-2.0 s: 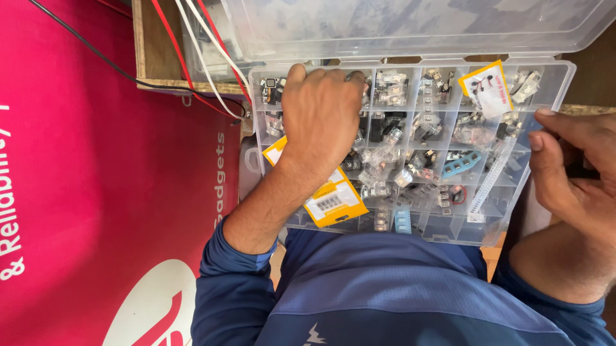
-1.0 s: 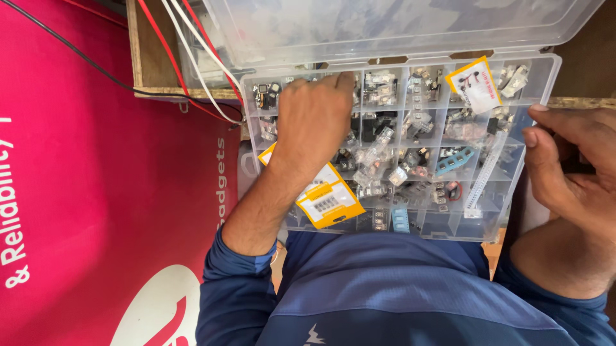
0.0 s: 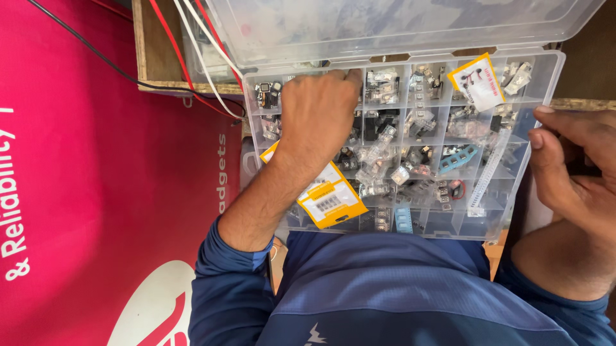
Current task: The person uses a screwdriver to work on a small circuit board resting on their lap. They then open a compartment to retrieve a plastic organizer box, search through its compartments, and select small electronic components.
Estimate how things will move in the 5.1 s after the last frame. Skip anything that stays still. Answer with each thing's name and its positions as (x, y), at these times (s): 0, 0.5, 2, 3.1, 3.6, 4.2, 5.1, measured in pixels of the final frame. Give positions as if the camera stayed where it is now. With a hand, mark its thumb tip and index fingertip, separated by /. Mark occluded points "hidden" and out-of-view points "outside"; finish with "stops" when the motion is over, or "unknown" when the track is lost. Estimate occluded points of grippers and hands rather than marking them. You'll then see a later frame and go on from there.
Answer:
left hand: (345, 92)/(346, 83) (346, 91)/(347, 85) (329, 105)/(332, 89) (351, 138)/(331, 83) (349, 143)/(338, 85) (315, 135)/(299, 113) (262, 139)/(259, 102)
right hand: (537, 138)/(547, 119) (541, 138)/(551, 117) (527, 144)/(537, 121) (530, 148)/(540, 124) (524, 144)/(531, 123) (498, 150)/(502, 121) (323, 97)/(344, 87)

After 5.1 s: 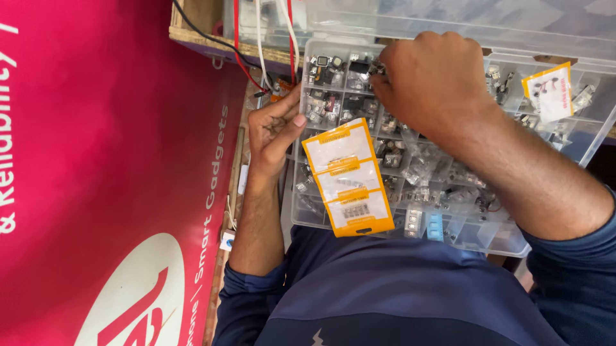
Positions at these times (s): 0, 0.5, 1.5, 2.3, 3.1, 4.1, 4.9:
small metallic electronic component: (376, 68) (373, 73) (459, 183) (465, 177) (459, 182) hidden hidden
left hand: (304, 116)/(307, 76) (296, 103)/(300, 74) (448, 181)/(464, 166) (457, 184)/(463, 167) (442, 185)/(452, 186) (309, 89)/(319, 68) (316, 109)/(317, 81)
right hand: (377, 82)/(402, 76) (380, 89)/(386, 74) (473, 181)/(452, 178) (484, 163)/(462, 185) (481, 176)/(463, 205) (508, 159)/(500, 179) (524, 160)/(506, 178)

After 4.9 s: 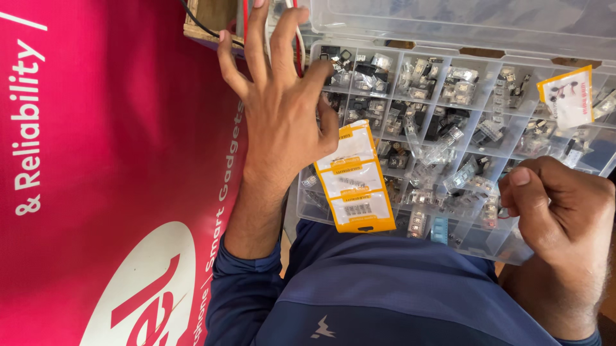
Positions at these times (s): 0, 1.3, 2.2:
left hand: (319, 109)/(322, 82) (313, 122)/(316, 69) (323, 123)/(326, 80)

